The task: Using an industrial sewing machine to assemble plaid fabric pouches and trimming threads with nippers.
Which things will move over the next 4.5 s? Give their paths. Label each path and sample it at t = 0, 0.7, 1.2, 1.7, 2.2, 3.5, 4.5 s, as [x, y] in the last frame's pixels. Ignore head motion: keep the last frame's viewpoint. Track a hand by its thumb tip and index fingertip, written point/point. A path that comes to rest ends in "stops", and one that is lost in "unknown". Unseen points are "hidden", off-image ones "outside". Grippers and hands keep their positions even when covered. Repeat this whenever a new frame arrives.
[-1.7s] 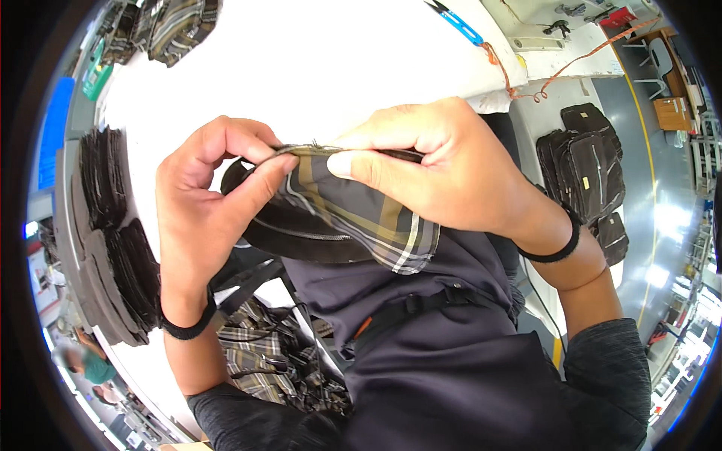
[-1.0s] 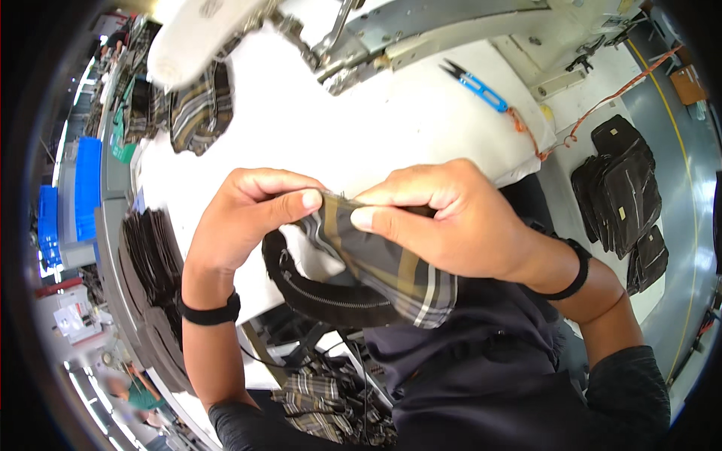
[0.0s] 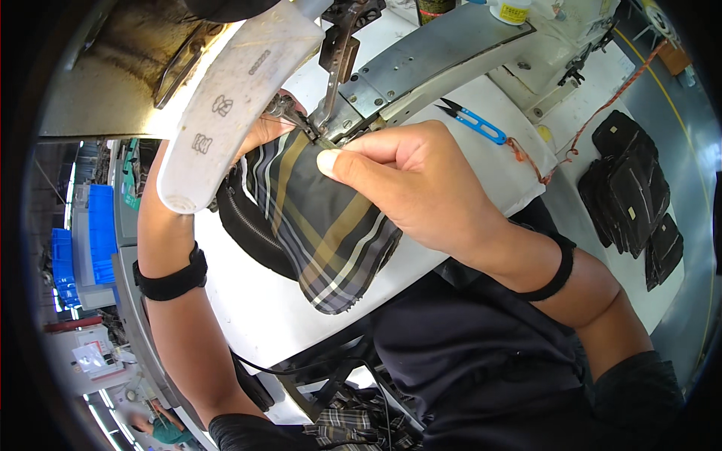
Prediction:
plaid fabric pouch with black zipper band: [310, 220] [314, 214] [329, 226] [343, 199] [341, 208] [327, 186] [328, 195]
left hand: [280, 130]/[279, 91] [278, 110]/[282, 84] [269, 151]/[251, 121] [330, 241]/[351, 173] [318, 231]/[321, 199] [301, 186]/[293, 158] [308, 173]/[310, 154]
right hand: [331, 170]/[335, 185] [323, 165]/[333, 180] [313, 156]/[336, 187] [369, 216]/[351, 167] [372, 234]/[341, 212] [349, 203]/[331, 166] [344, 178]/[331, 161]

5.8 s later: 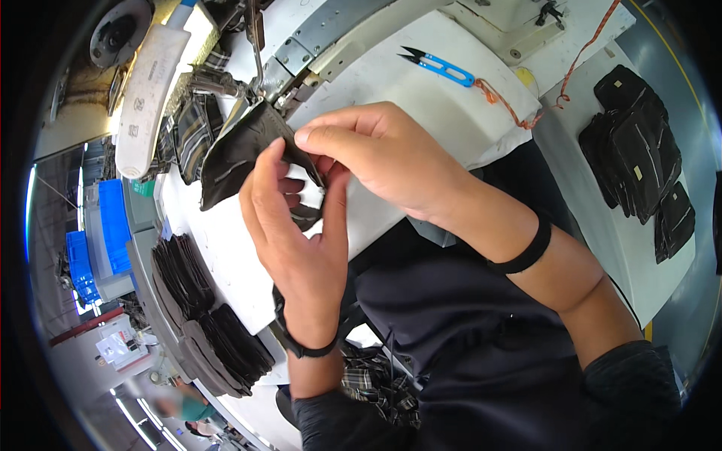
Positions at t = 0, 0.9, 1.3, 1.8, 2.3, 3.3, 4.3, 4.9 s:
plaid fabric pouch with black zipper band: [262, 158] [255, 158] [267, 168] [268, 168] [279, 142] stops
thin loose thread: hidden [286, 172] [325, 143] [390, 157] [355, 187] [506, 262] [389, 298] [417, 343]
left hand: [342, 180]/[288, 141] [298, 191]/[282, 165] [292, 199]/[268, 176] [288, 203]/[267, 177] [329, 180]/[348, 147] [505, 287]/[518, 275] [372, 299]/[385, 299] [407, 341]/[425, 342]
right hand: [302, 140]/[292, 158] [293, 169]/[308, 174] [350, 105]/[361, 105] [452, 159]/[465, 168] [457, 237]/[470, 241] [510, 249]/[497, 248] [503, 259]/[491, 260] [446, 283]/[427, 285]

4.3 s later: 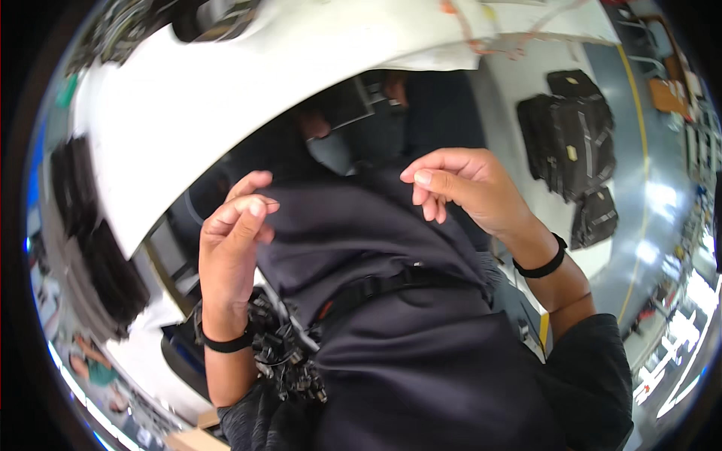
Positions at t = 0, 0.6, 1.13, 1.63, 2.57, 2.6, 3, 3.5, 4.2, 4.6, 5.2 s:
plaid fabric pouch with black zipper band: [214, 17] [214, 17] [214, 17] [214, 17] [214, 17] [214, 17] [216, 1] [208, 24] [205, 24] [210, 20] [211, 39]
thin loose thread: [274, 203] [303, 262] hidden hidden hidden hidden hidden hidden hidden hidden hidden
left hand: [253, 200]/[269, 204] [290, 256]/[313, 262] [215, 203]/[216, 209] [182, 206]/[180, 208] [223, 205]/[224, 193] [219, 218]/[218, 201] outside outside outside outside outside
right hand: [420, 174]/[405, 177] [347, 188]/[324, 191] [359, 210]/[340, 196] [452, 197]/[440, 189] [355, 110]/[343, 88] [338, 81]/[328, 59] outside outside outside outside outside

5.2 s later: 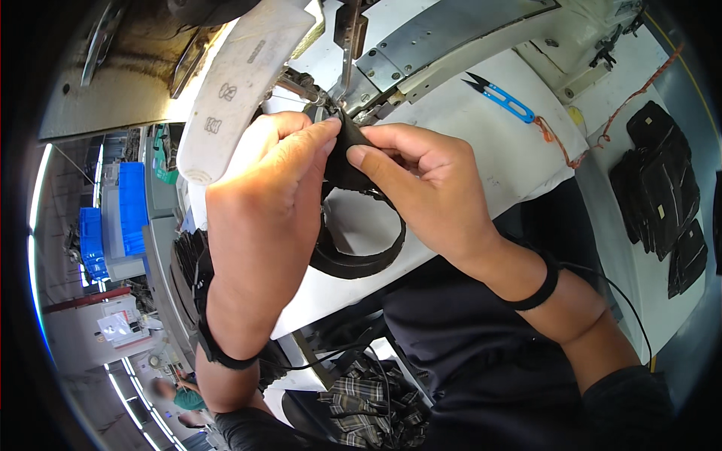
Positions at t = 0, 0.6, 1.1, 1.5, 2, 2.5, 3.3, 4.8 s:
plaid fabric pouch with black zipper band: [350, 186] [354, 157] [337, 173] [312, 154] [320, 162] [326, 175] [327, 175] [346, 164]
left hand: [318, 147]/[328, 127] [349, 150]/[340, 131] [321, 188]/[325, 152] [345, 196]/[353, 153] [360, 205]/[364, 173] [337, 197]/[328, 177] [331, 193]/[326, 168] [349, 156]/[343, 134]
right hand: [360, 154]/[357, 146] [364, 149]/[358, 143] [352, 156]/[352, 150] [374, 163]/[357, 154] [389, 187]/[373, 159] [381, 206]/[365, 167] [379, 211]/[370, 165] [378, 155]/[361, 133]

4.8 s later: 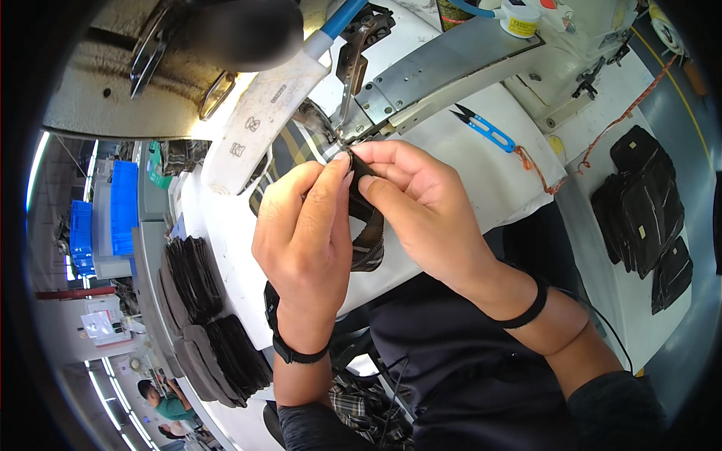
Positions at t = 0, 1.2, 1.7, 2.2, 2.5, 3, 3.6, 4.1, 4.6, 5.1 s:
plaid fabric pouch with black zipper band: [338, 186] [310, 174] [313, 177] [323, 180] [319, 181] [336, 191] [321, 177] [334, 192] [327, 192] [325, 196]
left hand: [342, 179]/[339, 159] [284, 117]/[296, 110] [299, 96]/[310, 94] [308, 103]/[319, 102] [296, 99]/[308, 97] [290, 186]/[282, 167] [310, 212]/[304, 186] [296, 186]/[283, 163] [272, 178]/[285, 168] [272, 179]/[287, 169]
right hand: [368, 180]/[354, 159] [384, 167]/[379, 148] [390, 168]/[387, 149] [397, 168]/[394, 143] [395, 171]/[390, 144] [394, 177]/[392, 147] [386, 169]/[384, 152] [389, 169]/[386, 150] [397, 167]/[395, 147] [390, 159]/[391, 140]

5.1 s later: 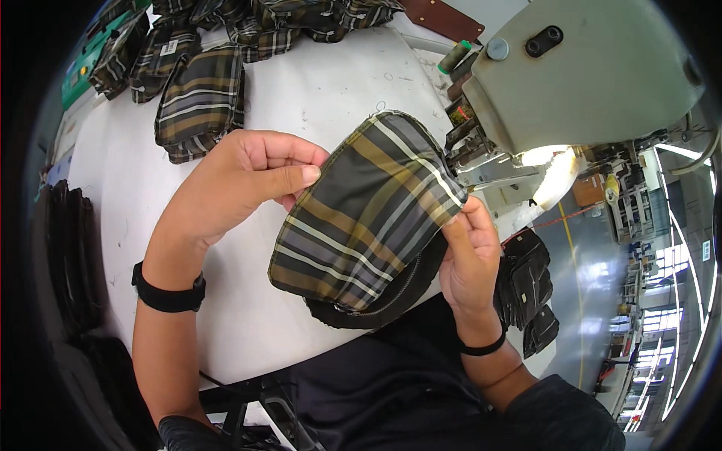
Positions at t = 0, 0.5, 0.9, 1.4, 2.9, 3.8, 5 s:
plaid fabric pouch with black zipper band: [367, 220] [367, 216] [367, 215] [369, 220] [343, 225] [355, 231] [396, 215]
black thread tension knob: hidden hidden hidden hidden [431, 54] [432, 42] [458, 26]
left hand: [318, 172]/[325, 169] [349, 126]/[342, 150] [352, 128]/[353, 149] [355, 127]/[355, 150] [596, 153]/[619, 146] [598, 142]/[627, 144] [350, 215]/[401, 166]
right hand: [448, 211]/[446, 195] [445, 214]/[445, 201] [441, 216]/[438, 198] [441, 213]/[429, 197] [378, 258]/[353, 245] [389, 261]/[363, 252] [414, 207]/[405, 201]

